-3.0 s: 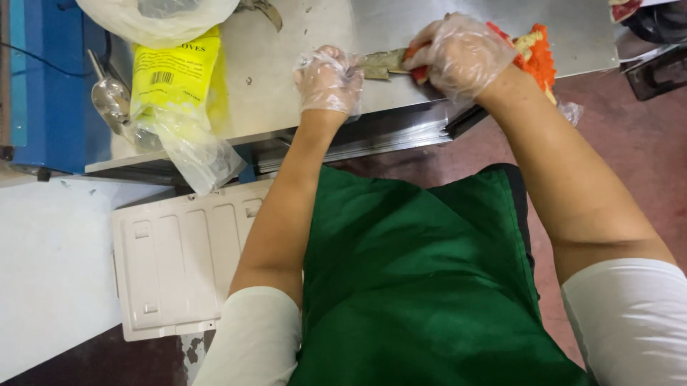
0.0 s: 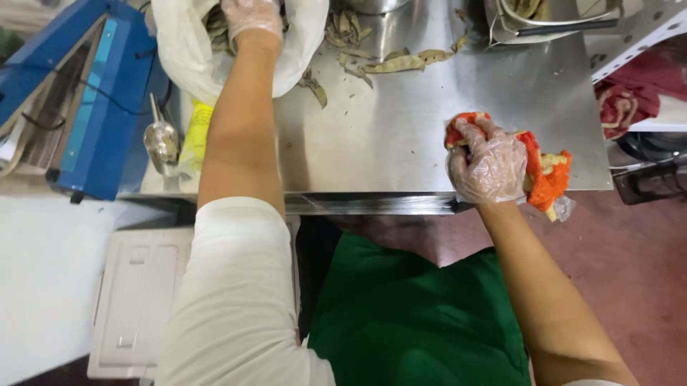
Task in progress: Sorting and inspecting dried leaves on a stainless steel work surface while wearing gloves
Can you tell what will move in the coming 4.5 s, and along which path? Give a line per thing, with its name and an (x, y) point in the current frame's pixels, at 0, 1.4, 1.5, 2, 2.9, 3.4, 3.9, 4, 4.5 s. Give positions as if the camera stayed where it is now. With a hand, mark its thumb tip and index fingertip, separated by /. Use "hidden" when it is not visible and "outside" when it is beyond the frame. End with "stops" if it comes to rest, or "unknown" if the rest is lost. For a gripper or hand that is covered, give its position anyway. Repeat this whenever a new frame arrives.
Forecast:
broad dried leaf: hidden (424, 141) (428, 145) (429, 144) (437, 140) (435, 142) (447, 165) (452, 162) (448, 150)
left hand: (260, 17)/(266, 13) (419, 132)/(417, 108) (423, 135)/(422, 113) (424, 141)/(418, 128) (426, 148)/(428, 139) (438, 143)/(433, 153) (457, 182)/(450, 176) (454, 175)/(447, 173) (419, 151)/(419, 148)
right hand: (462, 151)/(457, 123) (432, 151)/(430, 150) (438, 157)/(432, 155) (438, 160)/(436, 160) (446, 158)/(440, 166) (442, 168)/(440, 170) (468, 139)/(464, 159) (472, 137)/(466, 147) (488, 133)/(470, 141)

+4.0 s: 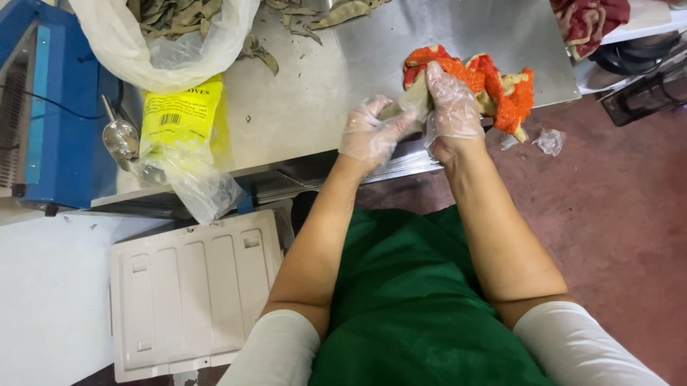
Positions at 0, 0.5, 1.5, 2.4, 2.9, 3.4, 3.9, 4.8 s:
broad dried leaf: (412, 99) (406, 86) (413, 93) (421, 97) (423, 103) (425, 110) (415, 117) (415, 123)
left hand: (415, 111)/(410, 111) (377, 93)/(378, 92) (398, 100)/(383, 97) (397, 110)/(394, 113) (384, 111)/(391, 103) (418, 84)/(413, 110) (403, 89)/(404, 93) (403, 91)/(412, 97)
right hand: (428, 67)/(424, 80) (444, 59)/(427, 72) (429, 71)/(445, 91) (452, 54)/(435, 67) (450, 54)/(449, 74) (445, 55)/(439, 88) (424, 61)/(432, 100) (431, 61)/(424, 99)

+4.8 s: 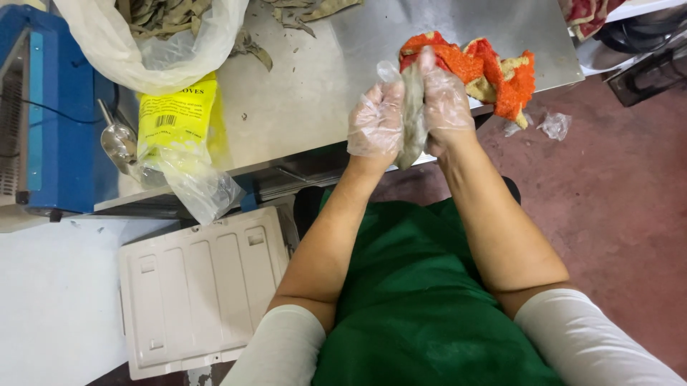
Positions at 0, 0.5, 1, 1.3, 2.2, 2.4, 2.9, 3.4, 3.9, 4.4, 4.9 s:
orange and red patterned cloth: (479, 71) (479, 71) (479, 71) (479, 71) (426, 97) (392, 97) (380, 90) (398, 92) (392, 88) (412, 85) (429, 62)
broad dried leaf: (412, 114) (392, 107) (369, 97) (370, 115) (355, 76) hidden hidden hidden hidden hidden (358, 68)
left hand: (398, 82)/(408, 87) (372, 75)/(377, 101) (346, 71)/(343, 72) (346, 75)/(345, 79) (333, 100)/(336, 96) (334, 119)/(334, 111) (332, 120)/(325, 120) (334, 118)/(327, 117) (334, 113)/(325, 114) (332, 115)/(328, 118) (330, 84)/(331, 89)
right hand: (426, 49)/(420, 88) (409, 72)/(409, 110) (367, 129)/(386, 132) (385, 122)/(394, 128) (387, 66)/(368, 40) (342, 87)/(338, 103) (361, 95)/(340, 93) (363, 98)/(346, 89) (358, 93)/(346, 88) (365, 91)/(346, 84) (433, 26)/outside

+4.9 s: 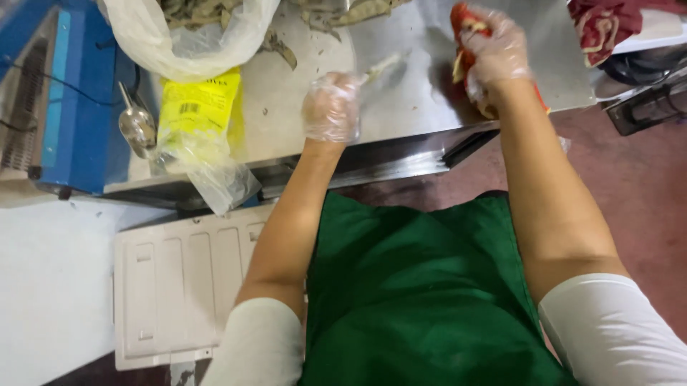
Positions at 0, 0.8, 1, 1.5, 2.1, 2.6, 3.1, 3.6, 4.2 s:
orange and red patterned cloth: (468, 62) (491, 91) (524, 89) (531, 92) (505, 107) (457, 143) (456, 132) (451, 145) (448, 146)
broad dried leaf: (380, 69) (398, 87) (403, 91) (402, 90) (393, 86) (389, 92) (397, 84) (391, 78) (388, 85)
left hand: (352, 82)/(351, 87) (375, 135)/(373, 124) (380, 137)/(378, 116) (378, 140)/(375, 115) (377, 145)/(374, 114) (377, 143)/(375, 113) (376, 134)/(374, 126) (370, 115)/(384, 93) (373, 87)/(373, 76)
right hand: (459, 34)/(464, 9) (379, 94)/(388, 95) (396, 98)/(394, 88) (418, 85)/(414, 64) (419, 96)/(396, 93) (418, 76)/(408, 67) (436, 62)/(418, 45) (422, 92)/(413, 71) (424, 90)/(409, 65)

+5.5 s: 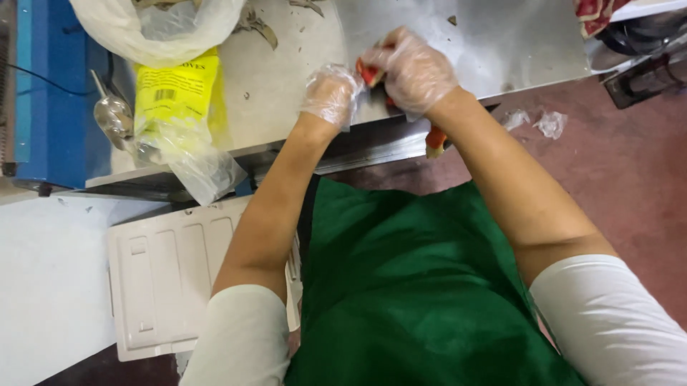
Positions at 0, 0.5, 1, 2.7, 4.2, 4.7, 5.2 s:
orange and red patterned cloth: (435, 135) (420, 127) (356, 64) (435, 78) (456, 99) (481, 56) (469, 31)
narrow curled dried leaf: hidden hidden hidden hidden (361, 31) (385, 42) (414, 65)
left hand: (348, 89)/(352, 92) (337, 106)/(351, 101) (337, 108)/(351, 106) outside (353, 18)/(346, 21) (371, 56)/(365, 28) (405, 52)/(400, 56)
right hand: (377, 71)/(369, 59) (358, 82)/(366, 80) (374, 71)/(356, 64) (440, 61)/(443, 52) outside (422, 19)/(425, 6) (421, 47)/(426, 42)

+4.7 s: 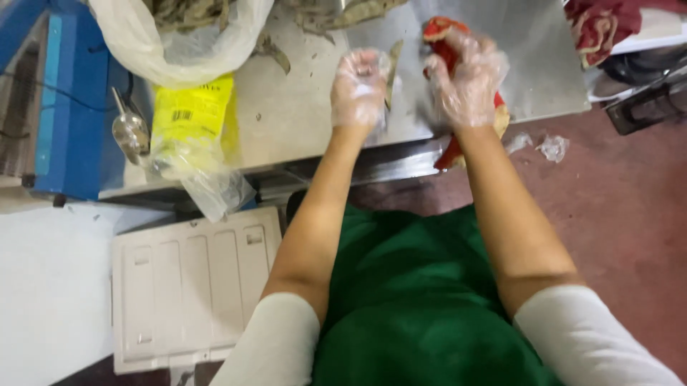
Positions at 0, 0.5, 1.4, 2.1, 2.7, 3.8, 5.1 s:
orange and red patterned cloth: (483, 96) (473, 75) stops
narrow curled dried leaf: (392, 73) (419, 96) (419, 98) (402, 98) (399, 105) (411, 91) (400, 111)
left hand: (379, 85)/(373, 60) (411, 85)/(406, 88) (410, 103)/(407, 94) (399, 94)/(397, 92) (391, 99)/(387, 104) (398, 111)/(401, 108) (401, 112)/(397, 113)
right hand: (428, 57)/(431, 45) (426, 80)/(431, 76) (421, 81)/(423, 84) (408, 91)/(412, 87) (414, 94)/(428, 91) (419, 88)/(429, 75) (402, 91)/(406, 102)

